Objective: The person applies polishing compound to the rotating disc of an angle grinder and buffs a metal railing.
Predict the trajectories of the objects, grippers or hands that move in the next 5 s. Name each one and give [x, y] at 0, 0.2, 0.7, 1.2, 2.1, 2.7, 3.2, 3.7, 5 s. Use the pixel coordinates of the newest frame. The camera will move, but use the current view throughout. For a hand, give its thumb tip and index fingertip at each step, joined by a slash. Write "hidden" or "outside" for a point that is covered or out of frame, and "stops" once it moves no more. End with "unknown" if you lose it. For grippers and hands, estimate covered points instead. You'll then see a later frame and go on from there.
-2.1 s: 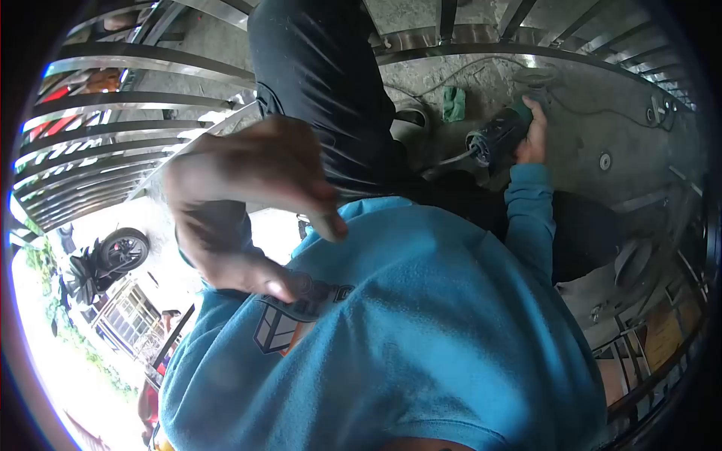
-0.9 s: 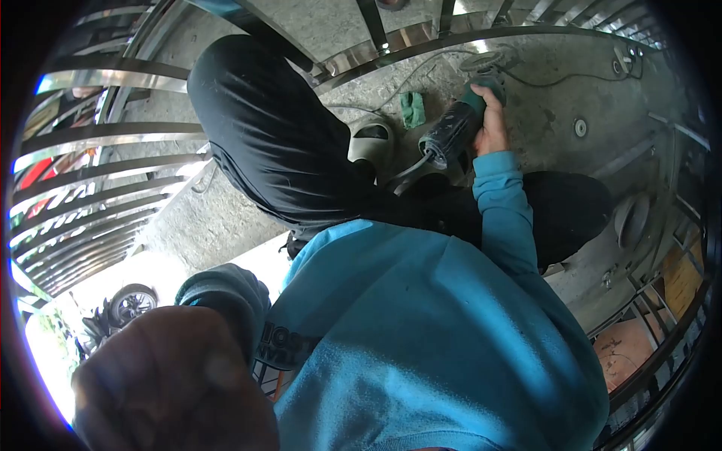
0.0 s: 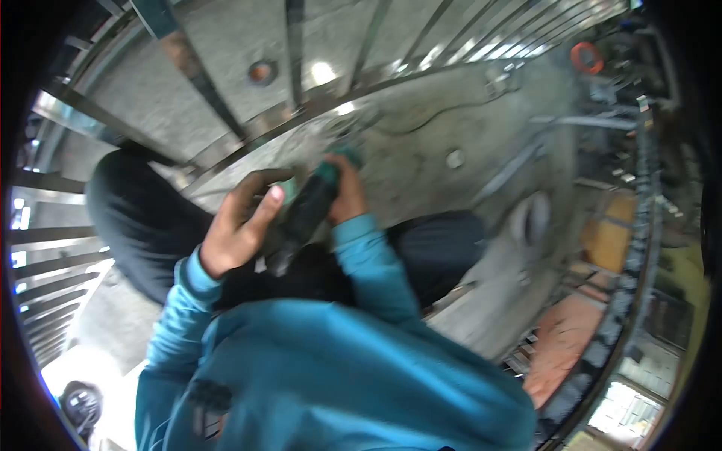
green and black angle grinder: [317, 196] [328, 180] [343, 178] [334, 181] [363, 170] [334, 186] [330, 193] [330, 191] [323, 197]
green polishing compound bar: [289, 188] [286, 185] [280, 178] [280, 172] [270, 179] [261, 187] [265, 194] [264, 194] [282, 111]
left hand: [279, 190]/[288, 178] [305, 132]/[308, 134] [299, 188]/[282, 168] [302, 196]/[286, 163] [320, 234]/[345, 187] [303, 235]/[320, 201] [300, 237]/[316, 210] [300, 241]/[314, 212] [300, 106]/[286, 104]
right hand: [331, 156]/[328, 160] [333, 151]/[331, 154] [358, 148]/[353, 149] [345, 150]/[339, 152] [383, 142]/[369, 140] [341, 163]/[342, 165] [333, 168]/[336, 171] [328, 169]/[335, 169] [315, 178]/[353, 167]

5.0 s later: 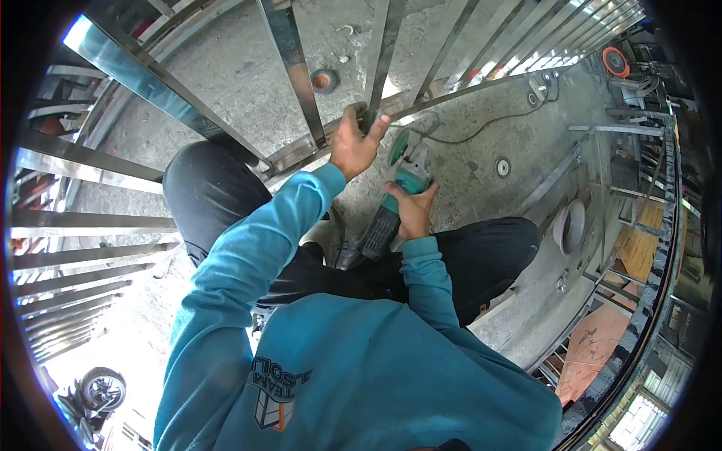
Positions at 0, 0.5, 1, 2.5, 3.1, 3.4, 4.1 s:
green and black angle grinder: [396, 200] [381, 202] [405, 196] [410, 196] [394, 195] [385, 194] [388, 195]
green polishing compound bar: [364, 120] [377, 136] [379, 168] hidden [365, 163] [384, 136] [389, 138]
left hand: [385, 116]/[366, 113] [391, 140]/[375, 124] [385, 137]/[378, 127] [376, 231]/[401, 205] [391, 129]/[378, 115] [401, 135]/[384, 114] [401, 147]/[391, 117]
right hand: [391, 182]/[422, 173] [369, 191]/[407, 171] [420, 176]/[431, 173] [420, 173]/[416, 174] [396, 173]/[431, 172] [382, 176]/[421, 165] [381, 179]/[421, 166]

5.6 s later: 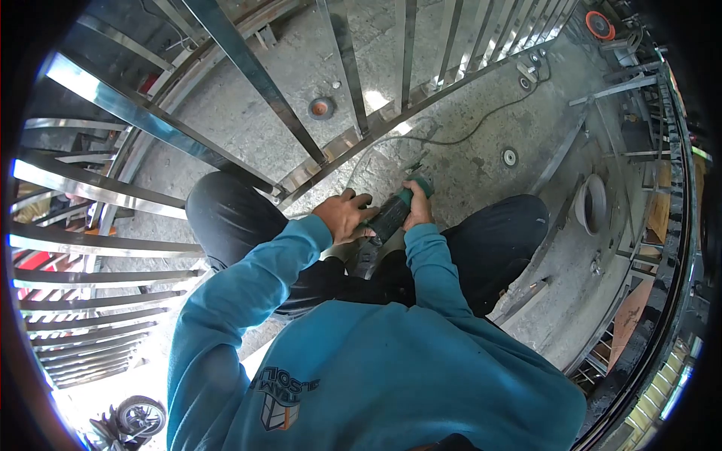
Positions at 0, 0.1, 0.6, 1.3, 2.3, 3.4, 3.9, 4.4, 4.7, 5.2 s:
green and black angle grinder: [398, 205] [397, 207] [398, 206] [455, 140] [437, 134] [434, 142] [440, 135] [435, 141] [432, 142] [436, 147]
left hand: [369, 236]/[377, 210] [369, 238]/[376, 213] [369, 241]/[375, 218] [422, 211]/[415, 167] [417, 193]/[402, 157] [417, 205]/[403, 168] [418, 194]/[406, 162] [419, 198]/[408, 175] [420, 208]/[412, 186] [422, 208]/[413, 188]
right hand: [406, 182]/[406, 187] [405, 184]/[406, 188] [403, 186]/[407, 189] [457, 114]/[450, 119] [441, 109]/[435, 115] [436, 113]/[431, 120] [443, 107]/[437, 114] [437, 110]/[432, 117] [429, 114]/[427, 120] [431, 119]/[428, 126]

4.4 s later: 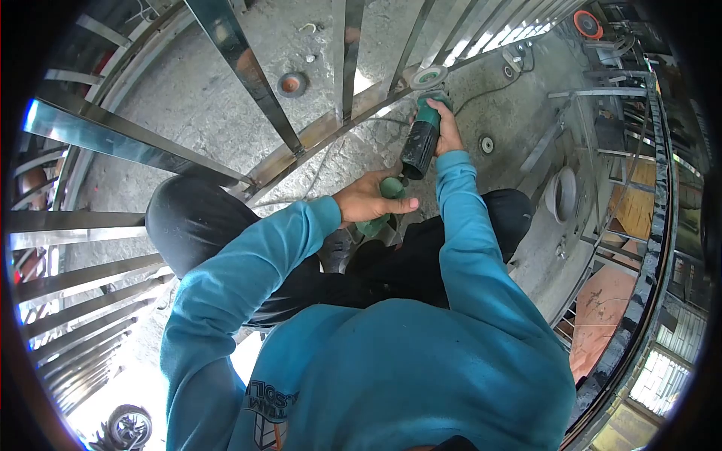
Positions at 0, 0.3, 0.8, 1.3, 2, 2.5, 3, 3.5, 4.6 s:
green polishing compound bar: [382, 204] [383, 213] [386, 216] [386, 219] [386, 213] [386, 202] [384, 204] [387, 214] [387, 196]
left hand: [420, 205]/[399, 170] [418, 213]/[402, 182] [424, 217]/[404, 185] [421, 223]/[411, 196] [421, 210]/[400, 174] [421, 200]/[400, 159] [420, 198]/[395, 163] [421, 211]/[405, 181] [420, 191]/[408, 166]
right hand: [430, 99]/[422, 105] [423, 102]/[416, 108] [424, 108]/[418, 113] [422, 111]/[417, 116] [427, 107]/[421, 111] [438, 100]/[429, 104] [431, 99]/[421, 103] [420, 101]/[412, 107] [438, 98]/[429, 103]

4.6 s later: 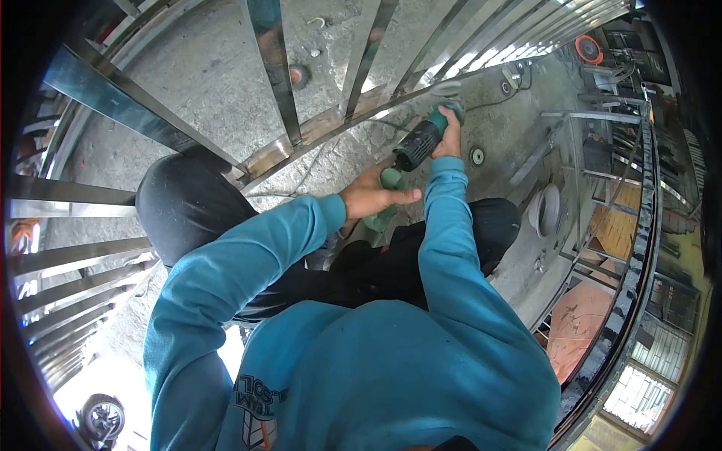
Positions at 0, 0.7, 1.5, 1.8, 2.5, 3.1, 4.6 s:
green and black angle grinder: [428, 133] [425, 132] [412, 133] [416, 129] [415, 168] [389, 159] [386, 159]
green polishing compound bar: [386, 197] [385, 199] [384, 204] [384, 197] [379, 215] [381, 202] [379, 207]
left hand: [421, 196]/[408, 170] [418, 199]/[404, 173] [416, 197]/[402, 173] [418, 194]/[402, 165] [391, 240]/[376, 220] [388, 232]/[380, 182] [385, 235]/[369, 189]
right hand: [440, 106]/[430, 110] [436, 105]/[427, 108] [424, 105]/[416, 109] [429, 105]/[416, 109] [425, 135]/[417, 139] [396, 132]/[384, 136] [389, 133]/[378, 139]

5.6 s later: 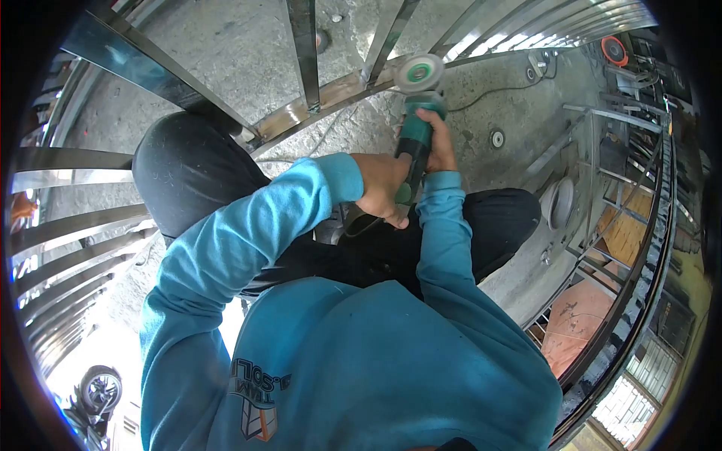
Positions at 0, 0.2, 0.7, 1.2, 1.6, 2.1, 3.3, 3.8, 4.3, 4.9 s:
green and black angle grinder: [414, 139] [438, 128] [432, 121] [424, 126] [415, 133] [410, 135] [444, 160] [435, 152] [452, 153] [439, 116]
green polishing compound bar: [400, 195] [405, 193] [407, 179] [403, 183] [396, 194] [392, 203] [410, 195] [411, 160] [412, 188] [410, 184]
left hand: [402, 226]/[396, 169] [407, 223]/[413, 152] [415, 204]/[408, 143] [411, 209]/[391, 141] [401, 225]/[386, 146] [386, 241]/[383, 147] [408, 224]/[423, 168] [400, 208]/[429, 167] [420, 223]/[442, 162] [441, 210]/[430, 147]
right hand: [419, 110]/[406, 113] [449, 101]/[436, 102] [443, 93]/[432, 95] [433, 99]/[423, 100] [424, 102]/[412, 105] [420, 103]/[407, 107] [460, 136]/[444, 135] [455, 130]/[435, 126] [452, 125]/[471, 116] [422, 106]/[447, 65]

